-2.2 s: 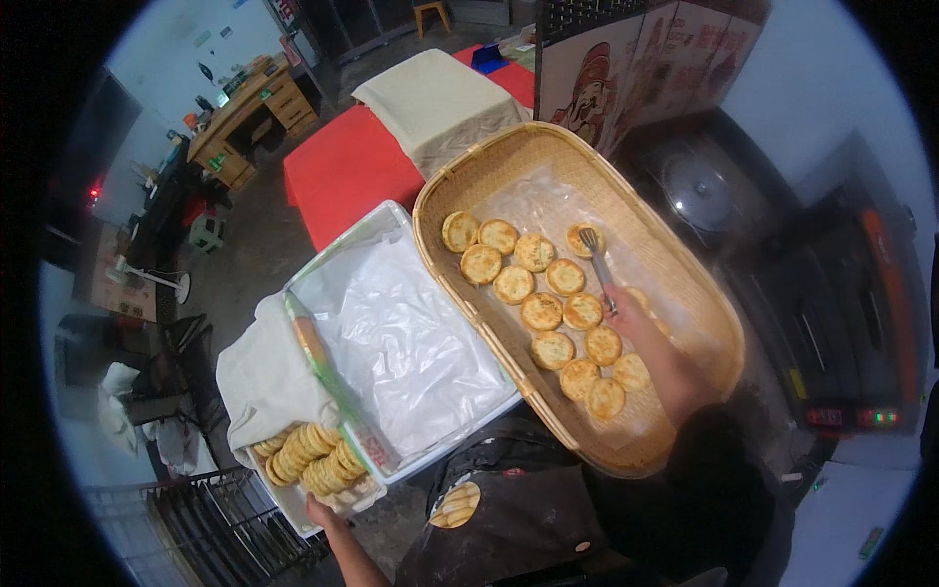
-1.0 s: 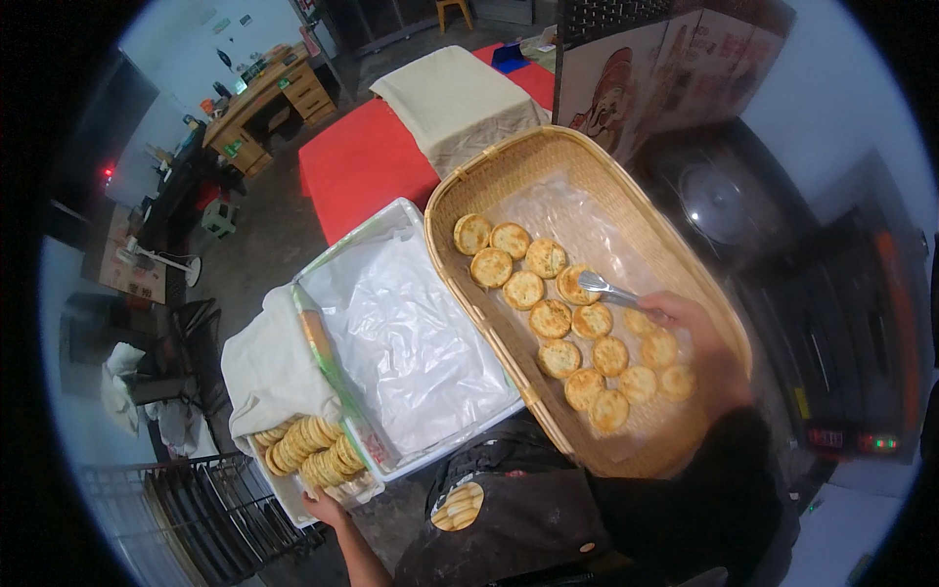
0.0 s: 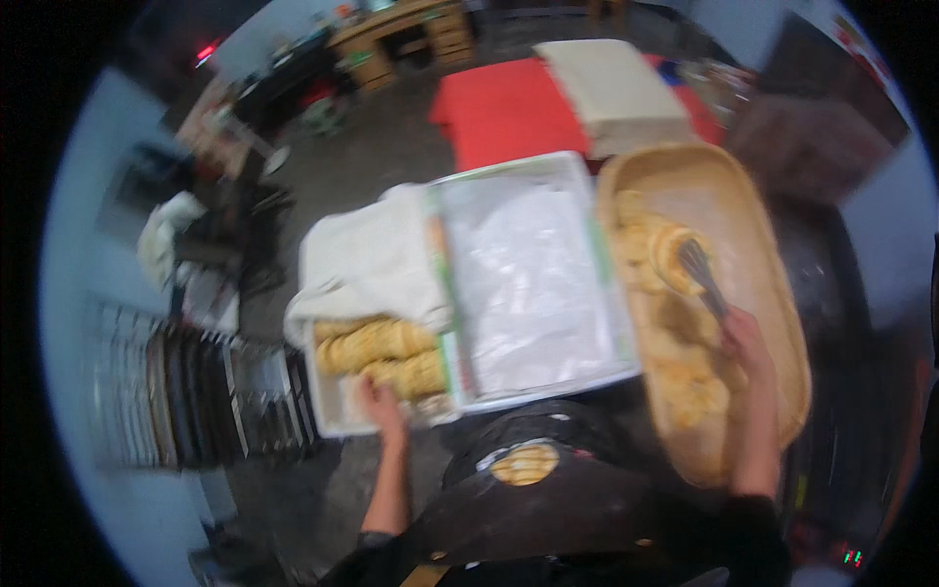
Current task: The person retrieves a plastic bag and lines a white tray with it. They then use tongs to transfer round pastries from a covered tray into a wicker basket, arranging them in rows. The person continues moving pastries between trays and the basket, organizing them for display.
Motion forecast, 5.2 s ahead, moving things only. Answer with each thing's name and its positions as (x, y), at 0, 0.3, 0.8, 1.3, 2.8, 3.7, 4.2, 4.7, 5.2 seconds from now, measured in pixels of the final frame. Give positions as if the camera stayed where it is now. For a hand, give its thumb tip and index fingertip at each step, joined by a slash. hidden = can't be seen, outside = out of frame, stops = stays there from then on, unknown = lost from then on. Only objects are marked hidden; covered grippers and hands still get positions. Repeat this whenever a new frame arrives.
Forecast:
metal tongs: (704, 279) (470, 370) (376, 404) (481, 362) (678, 241) (679, 249) (694, 219) (410, 401) (358, 419)
first stack of round golden pastries: (679, 258) (436, 366) (354, 385) (369, 384) (355, 388) stops
second stack of round golden pastries: hidden hidden hidden hidden (665, 223) (667, 221) (686, 190) (362, 383) (349, 384)
left hand: (384, 385)/(368, 374) (390, 417)/(373, 391) (360, 384)/(373, 377) (361, 385)/(385, 380) (354, 413)/(373, 419) (361, 431)/(376, 434) (355, 411)/(353, 407) (346, 395)/(357, 371) (348, 387)/(361, 377)
right hand: (727, 318)/(713, 314) (508, 393)/(498, 380) (390, 421)/(405, 402) (518, 395)/(518, 387) (694, 268)/(686, 268) (695, 272)/(691, 281) (705, 261)/(704, 252) (440, 428)/(444, 398) (370, 439)/(382, 414)

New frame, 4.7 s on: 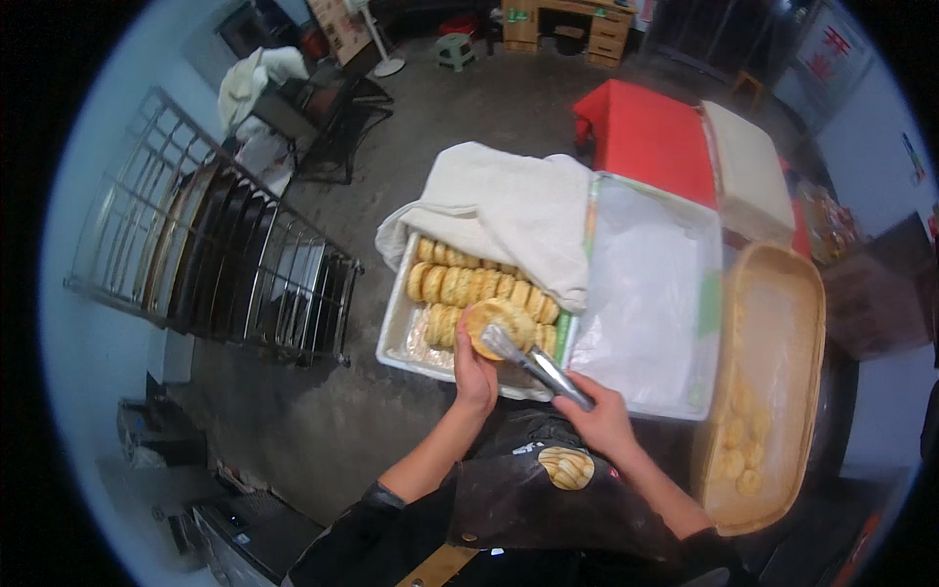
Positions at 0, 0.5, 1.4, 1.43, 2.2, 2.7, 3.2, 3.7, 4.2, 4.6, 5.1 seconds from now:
metal tongs: (534, 364) (450, 359) (484, 342) (477, 341) (525, 349) (528, 359) (522, 353) (562, 352) (551, 356) (548, 372) (553, 358)
second stack of round golden pastries: (497, 327) (424, 315) (414, 322) stops
left hand: (458, 330)/(468, 309) (418, 317)/(434, 312) (431, 319)/(453, 329) (430, 319)/(455, 329) (449, 323)/(478, 350) (465, 325)/(492, 335) (436, 322)/(461, 342) (478, 319)/(506, 336) (413, 317)/(440, 319) (412, 312)/(445, 320) (507, 338)/(516, 365)
right hand: (560, 401)/(568, 374) (462, 385)/(480, 364) (493, 370)/(508, 348) (491, 370)/(506, 348) (530, 386)/(549, 368) (533, 396)/(554, 377) (529, 390)/(551, 369) (555, 393)/(576, 378) (552, 395)/(573, 381) (552, 409)/(581, 394) (563, 390)/(581, 382)

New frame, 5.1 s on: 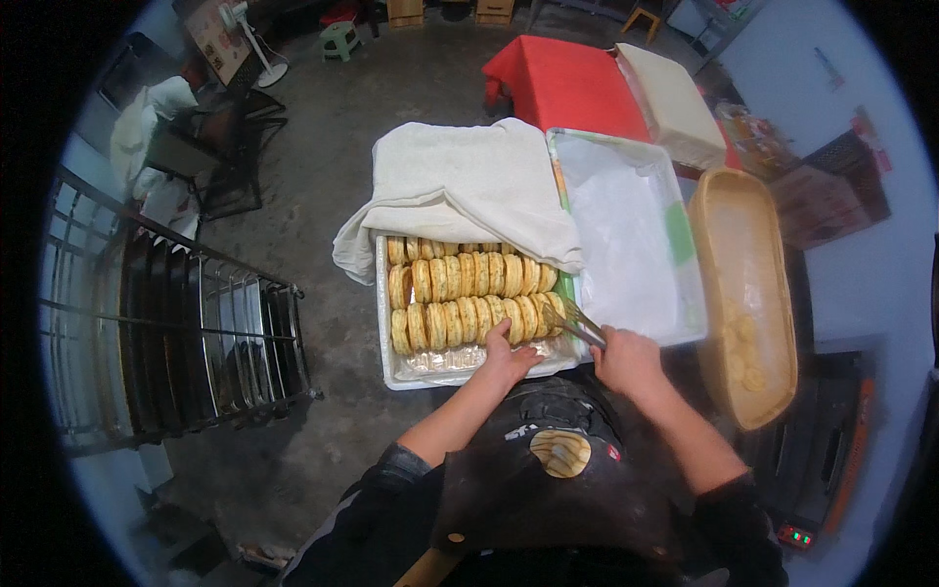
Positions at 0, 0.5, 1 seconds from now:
metal tongs: (575, 324) (558, 302) (548, 296)
left hand: (506, 317)/(516, 341) (516, 316)/(533, 322) (516, 314)/(533, 320)
right hand: (597, 352)/(610, 339) (593, 311)/(602, 307) (568, 287)/(575, 284)

